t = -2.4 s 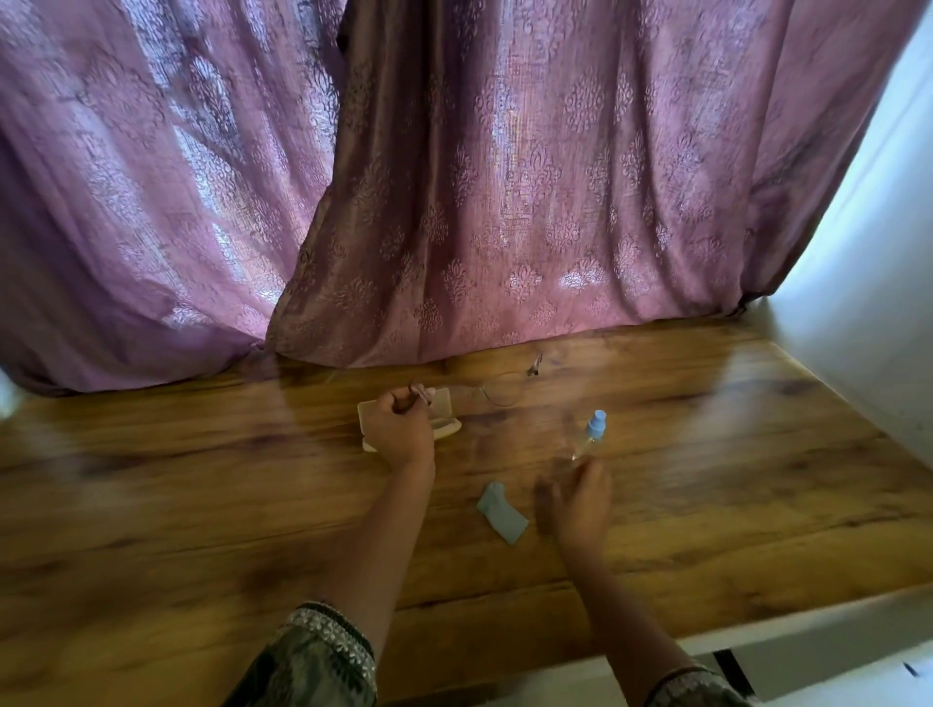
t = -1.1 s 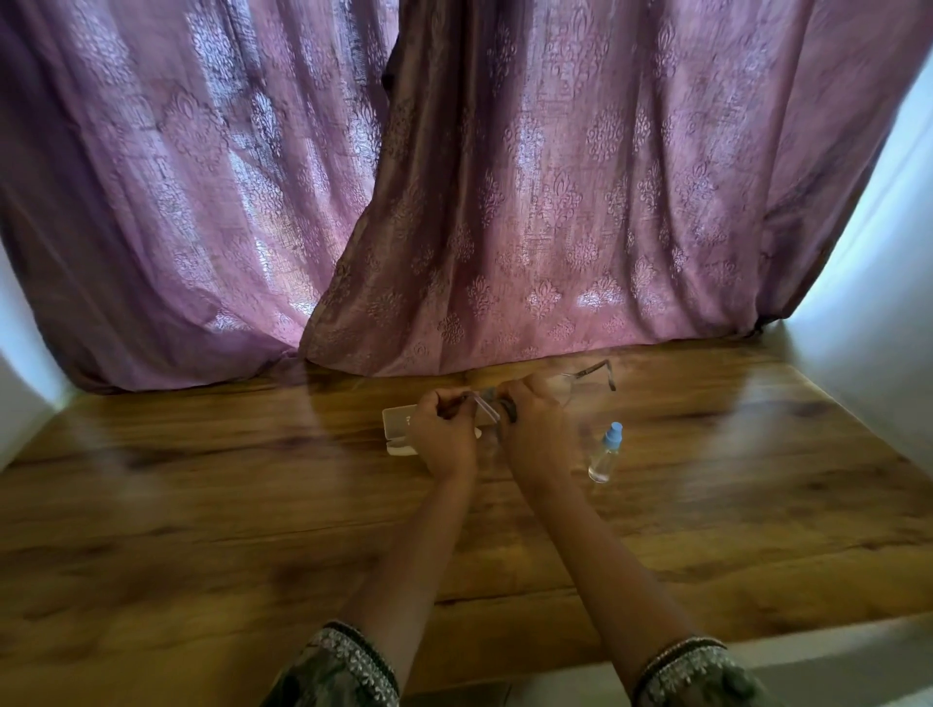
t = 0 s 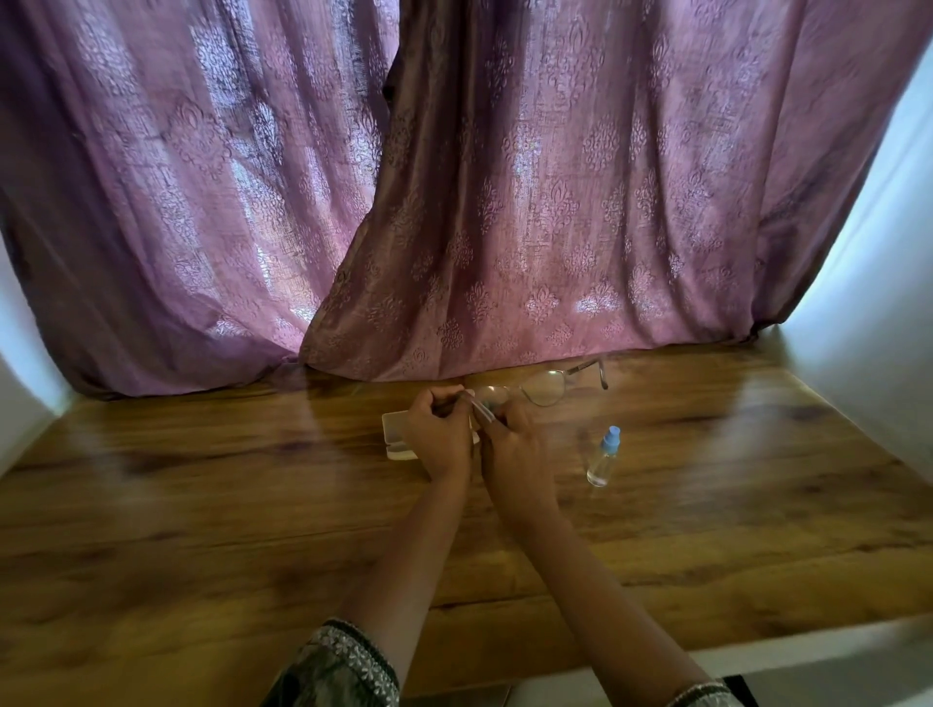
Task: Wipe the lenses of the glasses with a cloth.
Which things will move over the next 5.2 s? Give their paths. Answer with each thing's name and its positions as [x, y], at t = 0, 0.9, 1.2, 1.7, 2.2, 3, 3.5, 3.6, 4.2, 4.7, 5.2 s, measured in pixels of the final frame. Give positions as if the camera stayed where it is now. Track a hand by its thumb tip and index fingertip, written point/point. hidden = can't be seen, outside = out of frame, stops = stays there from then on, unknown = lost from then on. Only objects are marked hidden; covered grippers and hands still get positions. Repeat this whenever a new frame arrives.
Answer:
clear-framed eyeglasses: [519, 389] [519, 384] [518, 384] [518, 383] [513, 385] [508, 396] [509, 396] [503, 402] [505, 399] [502, 400] [511, 402]
grey-green cleaning cloth: [496, 408] [493, 400] [496, 394] [493, 396] [494, 412] [539, 395] [533, 395] [523, 405] [541, 411] [536, 414] [545, 408]
right hand: [487, 432]/[476, 420] [484, 433]/[475, 411] [483, 416]/[475, 395] [477, 432]/[468, 410] [496, 439]/[483, 409] [545, 409]/[539, 398] [535, 423]/[525, 392] [531, 437]/[518, 406] [547, 440]/[536, 410] [543, 439]/[534, 406] [545, 434]/[540, 403]

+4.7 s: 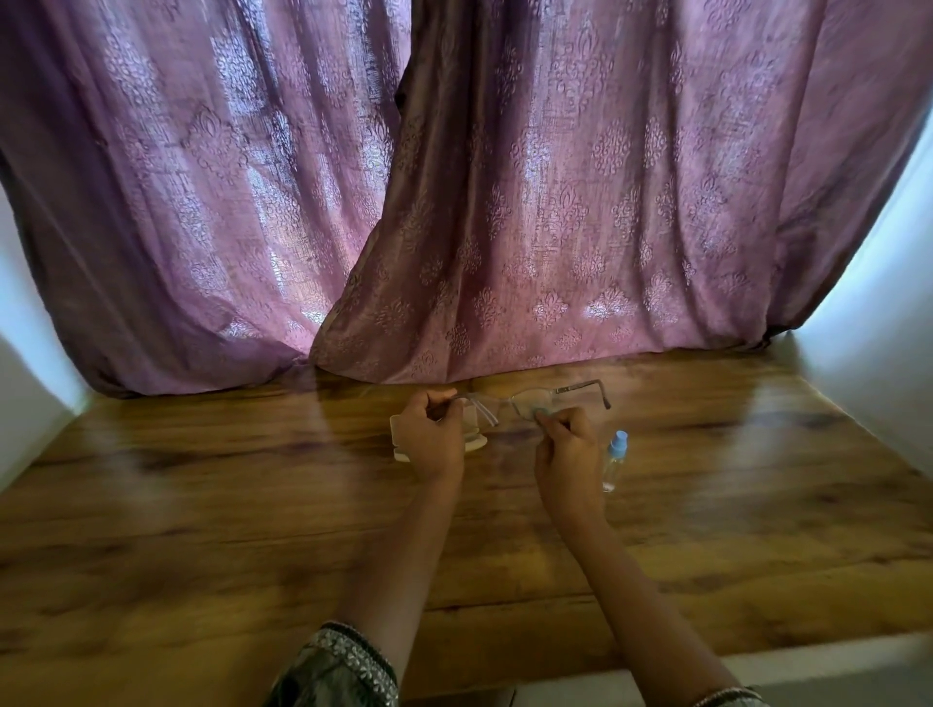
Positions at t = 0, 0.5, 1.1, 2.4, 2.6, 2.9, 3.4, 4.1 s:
clear-framed eyeglasses: [509, 402] [518, 405] [516, 405] [505, 413] [501, 414] [500, 420] [497, 387] [508, 395]
grey-green cleaning cloth: [542, 417] [551, 411] [550, 406] [529, 419] [540, 433] [533, 442] [509, 389] [514, 400]
left hand: [455, 398]/[452, 394] [463, 400]/[458, 396] [464, 401]/[458, 399] [464, 395]/[458, 394] [473, 386]/[463, 386] [483, 383]/[472, 386] [492, 387]/[486, 388] [497, 397]/[491, 394]
right hand: [549, 442]/[540, 409] [551, 437]/[546, 406] [552, 432]/[548, 401] [541, 436]/[531, 410] [551, 437]/[542, 415] [548, 437]/[538, 424] [508, 381]/[504, 370] [517, 398]/[509, 384]

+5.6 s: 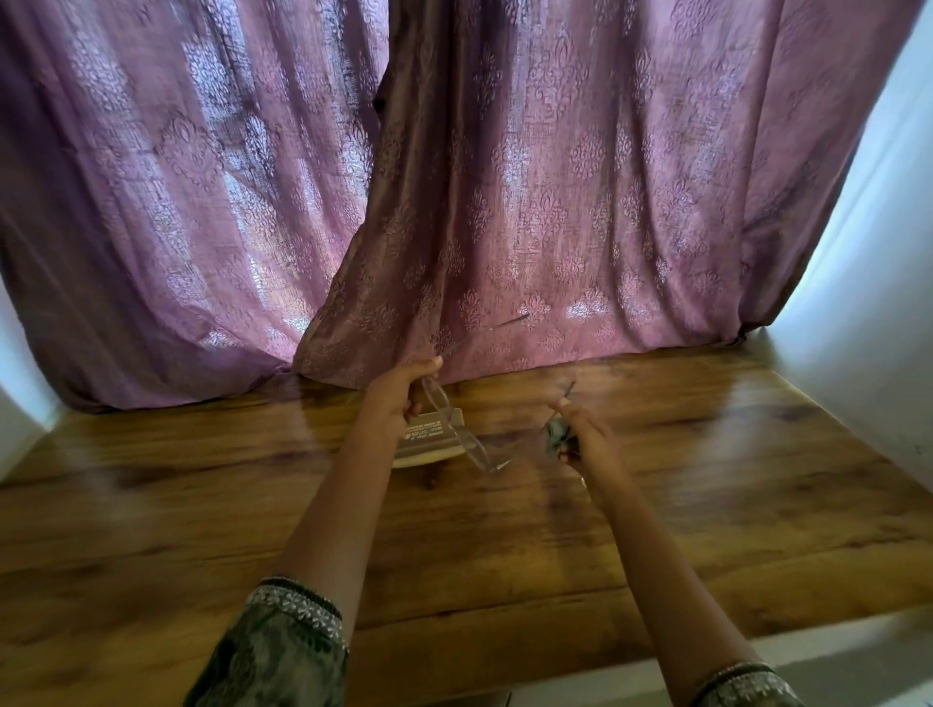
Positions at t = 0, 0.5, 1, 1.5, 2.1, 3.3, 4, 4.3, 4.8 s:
clear-framed eyeglasses: [466, 434] [472, 447] [495, 417] [510, 404] [515, 400] [505, 402] [504, 407] [504, 406] [452, 411]
grey-green cleaning cloth: [558, 436] [566, 413] [557, 403] [564, 403] [594, 385] [545, 399] [546, 408] [559, 394] [548, 453]
left hand: [441, 364]/[435, 375] [452, 394]/[451, 402] [441, 372]/[444, 369] [495, 408]/[497, 391] [474, 401]/[479, 393] [466, 401]/[473, 391] [470, 403]/[477, 396] [466, 401]/[471, 393] [415, 391]/[414, 385]
right hand: [559, 405]/[543, 415] [558, 365]/[548, 395] [561, 365]/[547, 385] [573, 371]/[559, 382] [606, 394]/[587, 378] [553, 407]/[536, 389] [556, 417]/[541, 400] [573, 401]/[566, 383] [558, 465]/[555, 458]

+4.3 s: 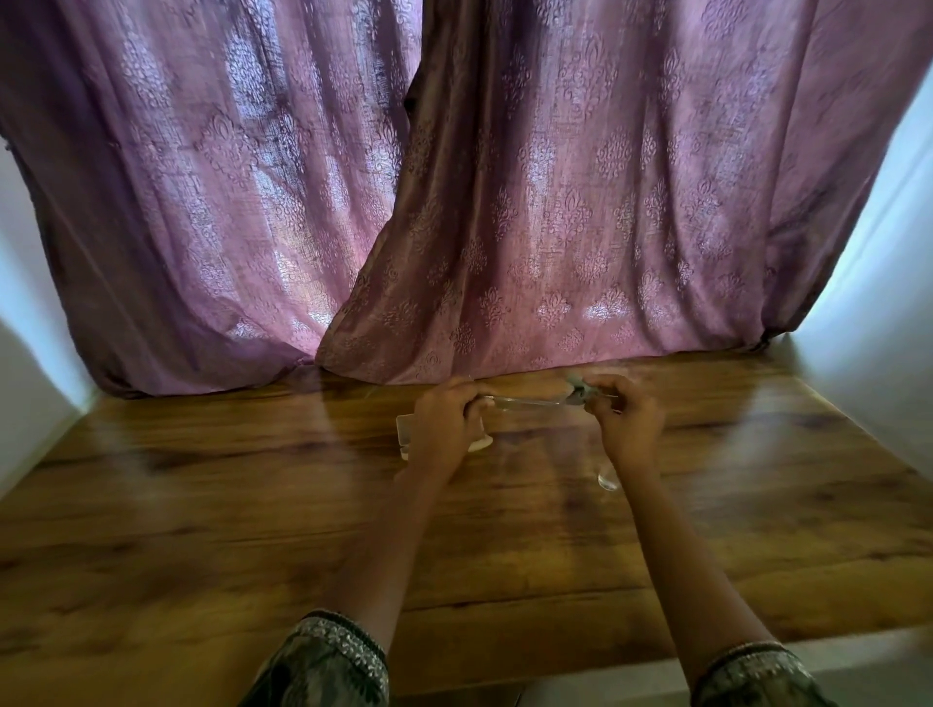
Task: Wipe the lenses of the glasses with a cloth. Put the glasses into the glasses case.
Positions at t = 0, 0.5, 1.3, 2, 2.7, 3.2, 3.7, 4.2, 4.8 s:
clear-framed eyeglasses: [525, 402] [473, 405] [511, 390] [525, 402] [532, 409] [540, 411] [548, 402] [541, 398] [530, 383]
grey-green cleaning cloth: [580, 392] [567, 451] [570, 509] stops
left hand: [487, 396]/[492, 388] [437, 385]/[436, 379] [462, 378]/[464, 373] [471, 378]/[465, 370] [480, 392]/[492, 372] [498, 405]/[506, 385] [497, 391]/[501, 382] [491, 385]/[496, 383] [409, 428]/[398, 444]
right hand: [594, 399]/[587, 381] [576, 464]/[573, 456] [574, 395]/[573, 379] [585, 394]/[583, 389] [587, 413]/[580, 400] [594, 421]/[589, 413] [601, 402]/[596, 396] [593, 395]/[585, 384] [576, 386]/[573, 380]

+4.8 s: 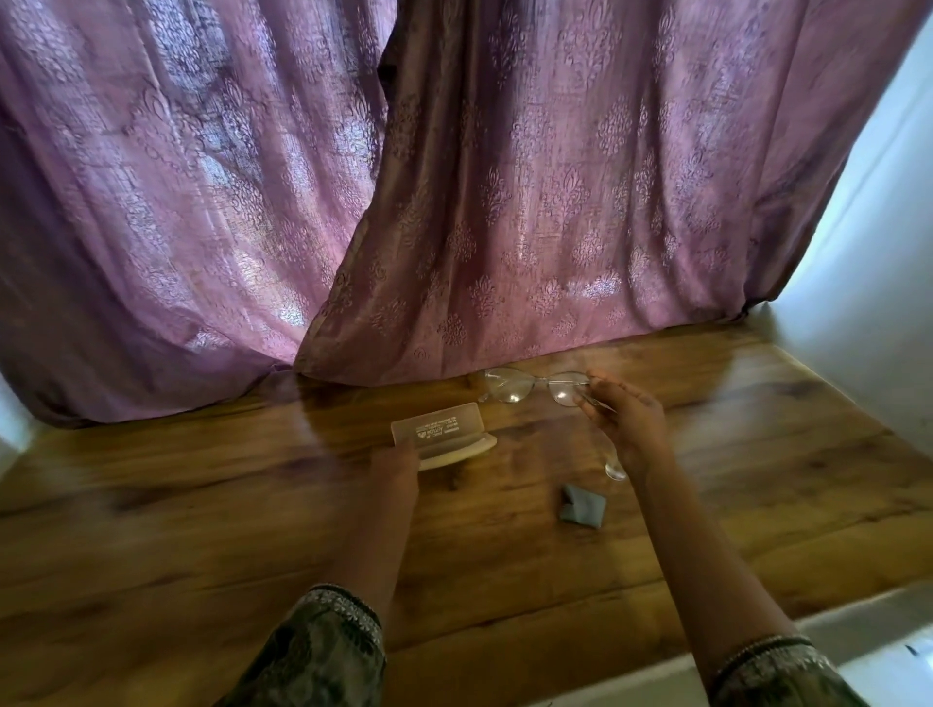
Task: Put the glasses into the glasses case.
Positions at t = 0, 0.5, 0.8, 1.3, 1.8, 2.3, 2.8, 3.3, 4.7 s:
clear-framed eyeglasses: [541, 385] [545, 388] [537, 407] [488, 475] [468, 511] [459, 513] stops
translucent glasses case: [443, 437] [448, 439] [465, 450] [467, 486] [463, 493] stops
left hand: [408, 438]/[396, 453] [418, 459]/[405, 467] [428, 475]/[425, 473] [422, 507]/[418, 499] [419, 513]/[406, 493] [417, 523]/[411, 502] [417, 521]/[412, 498] [414, 514]/[410, 492] [402, 497]/[406, 487]
right hand: [591, 385]/[588, 379] [597, 391]/[593, 380] [586, 413]/[582, 404] [540, 480]/[536, 472] [522, 501]/[521, 496] [513, 504]/[517, 505] [513, 505]/[515, 499] [511, 506]/[516, 494] [510, 518]/[516, 486]

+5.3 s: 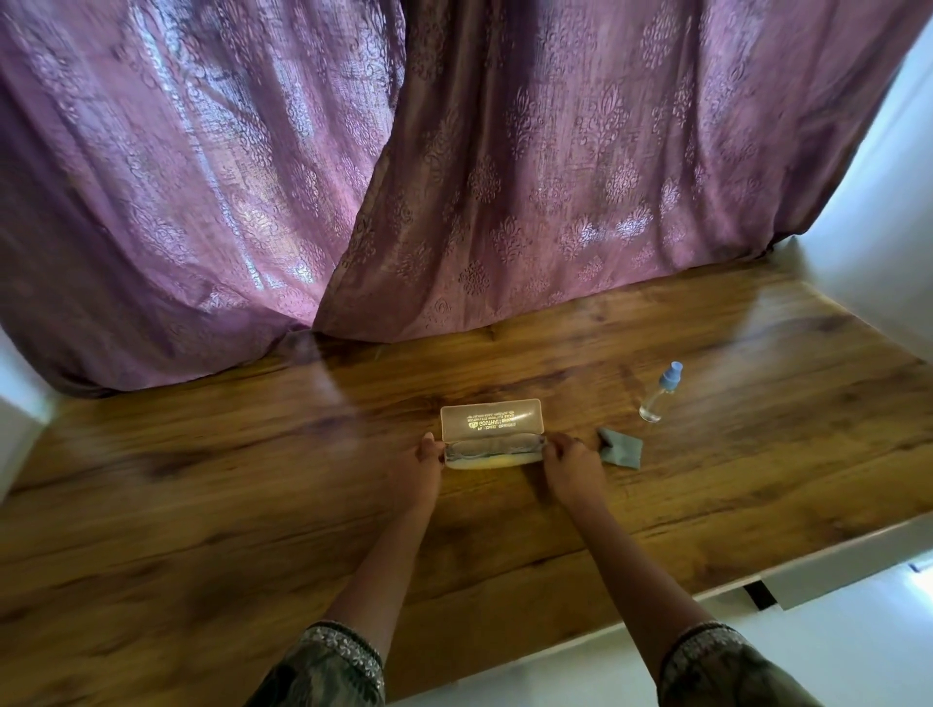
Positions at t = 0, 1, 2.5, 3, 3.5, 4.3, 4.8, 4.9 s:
grey-green cleaning cloth: [620, 448] [621, 447] [650, 383] [652, 364] [636, 362] stops
left hand: [428, 430]/[450, 446] [526, 389]/[532, 387] [628, 365]/[628, 358] [616, 369]/[618, 351] [588, 353]/[601, 332] [618, 339]/[613, 321] [615, 335]/[618, 316] [618, 337]/[627, 318]
right hand: [548, 440]/[546, 439] [644, 436]/[644, 437] [630, 325]/[640, 329] [667, 316]/[674, 323] [657, 330]/[665, 326] [632, 342]/[622, 323] [632, 352]/[626, 342] [629, 354]/[615, 339]

